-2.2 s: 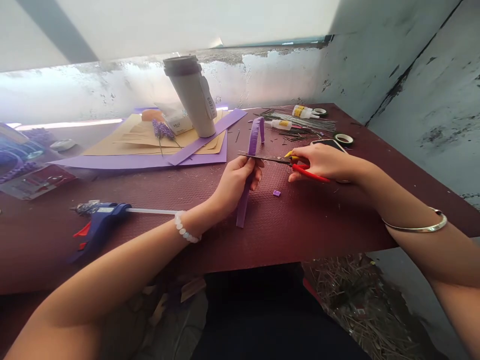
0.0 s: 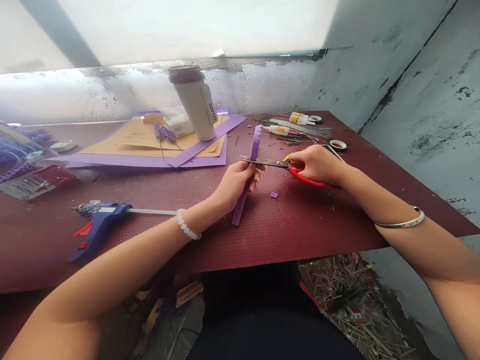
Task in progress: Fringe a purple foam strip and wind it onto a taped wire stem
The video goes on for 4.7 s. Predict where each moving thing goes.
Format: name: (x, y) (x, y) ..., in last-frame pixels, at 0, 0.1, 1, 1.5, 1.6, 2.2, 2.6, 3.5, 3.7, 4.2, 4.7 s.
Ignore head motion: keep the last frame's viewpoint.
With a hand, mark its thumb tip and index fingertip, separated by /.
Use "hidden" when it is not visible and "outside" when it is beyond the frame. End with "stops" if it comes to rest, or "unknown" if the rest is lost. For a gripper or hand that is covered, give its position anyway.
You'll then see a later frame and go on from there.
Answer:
right hand: (292, 171)/(302, 170) (291, 172)/(302, 170) (298, 180)/(307, 175) (291, 179)/(305, 175) (286, 180)/(301, 176) (286, 193)/(282, 172) (284, 175)/(298, 168) (293, 173)/(306, 169) (295, 176)/(305, 174) (289, 179)/(304, 177) (283, 182)/(295, 175)

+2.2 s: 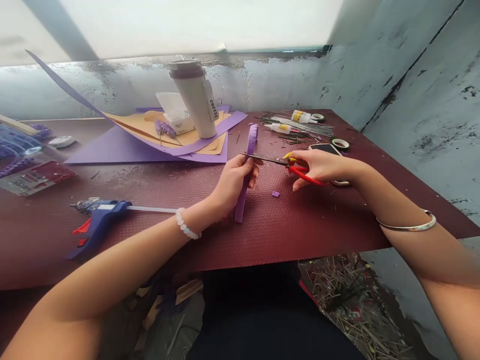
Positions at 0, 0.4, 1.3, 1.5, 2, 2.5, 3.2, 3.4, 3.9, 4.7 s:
left hand: (254, 161)/(259, 167) (258, 162)/(263, 170) (262, 161)/(267, 168) (262, 160)/(269, 169) (261, 160)/(268, 170) (257, 159)/(265, 169) (263, 159)/(269, 171) (262, 160)/(269, 169) (256, 157)/(261, 167) (260, 158)/(268, 169)
right hand: (287, 192)/(284, 170) (286, 174)/(300, 167) (295, 172)/(308, 168) (297, 174)/(307, 173) (291, 178)/(306, 176) (284, 181)/(297, 174) (298, 178)/(308, 175) (293, 178)/(308, 175) (283, 183)/(290, 170) (292, 177)/(303, 176)

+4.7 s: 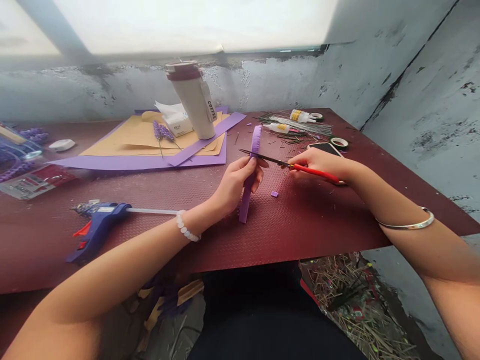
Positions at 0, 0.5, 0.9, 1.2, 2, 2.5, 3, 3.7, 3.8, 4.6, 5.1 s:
narrow fringed purple foam strip: (251, 176) (250, 177) (250, 177) (246, 174) (247, 174) (248, 174) (254, 178) (253, 177) (253, 161) (254, 159) (256, 159)
right hand: (290, 176)/(301, 175) (290, 178)/(303, 177) (285, 176)/(301, 174) (283, 182)/(292, 173) (286, 188)/(288, 170) (283, 180)/(290, 170) (299, 180)/(311, 175) (291, 181)/(311, 176) (288, 184)/(302, 185) (288, 178)/(299, 177) (295, 177)/(305, 177)

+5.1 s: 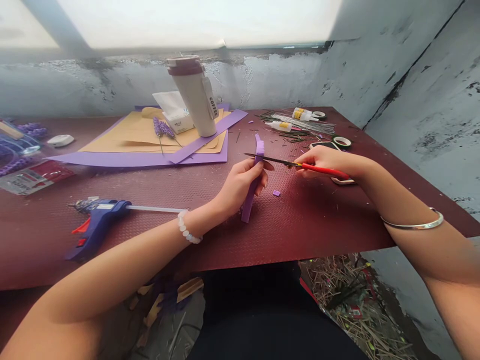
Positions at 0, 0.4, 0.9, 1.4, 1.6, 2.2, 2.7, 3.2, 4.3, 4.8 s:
left hand: (265, 162)/(270, 172) (261, 162)/(268, 171) (261, 161)/(268, 171) (264, 161)/(271, 171) (264, 161)/(271, 171) (259, 159)/(266, 169) (258, 158)/(265, 168) (261, 157)/(267, 169) (257, 155)/(264, 165) (260, 158)/(267, 169)
right hand: (298, 176)/(308, 177) (290, 177)/(306, 173) (286, 182)/(301, 173) (297, 175)/(303, 177) (298, 175)/(310, 175) (287, 178)/(300, 169) (285, 183)/(287, 164) (292, 171)/(307, 168) (285, 182)/(300, 173) (291, 171)/(305, 167)

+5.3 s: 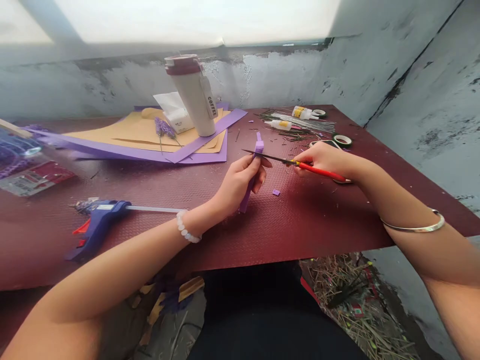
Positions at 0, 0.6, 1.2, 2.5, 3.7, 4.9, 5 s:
right hand: (295, 174)/(308, 173) (284, 180)/(293, 171) (281, 178)/(301, 172) (284, 182)/(295, 174) (292, 178)/(310, 175) (296, 174)/(305, 175) (296, 174)/(305, 174)

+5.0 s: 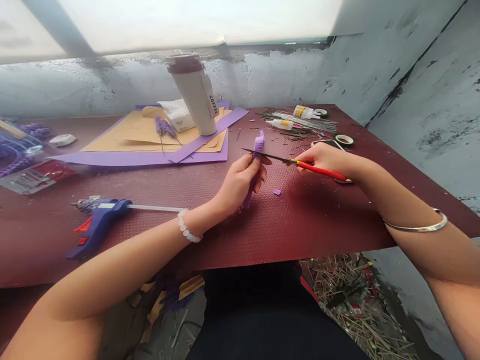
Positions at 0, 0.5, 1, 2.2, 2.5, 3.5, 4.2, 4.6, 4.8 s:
right hand: (298, 173)/(307, 174) (285, 178)/(298, 171) (290, 170)/(306, 166) (285, 181)/(300, 171) (284, 178)/(299, 170) (289, 183)/(296, 181) (286, 176)/(304, 170) (297, 174)/(311, 170) (294, 177)/(310, 174)

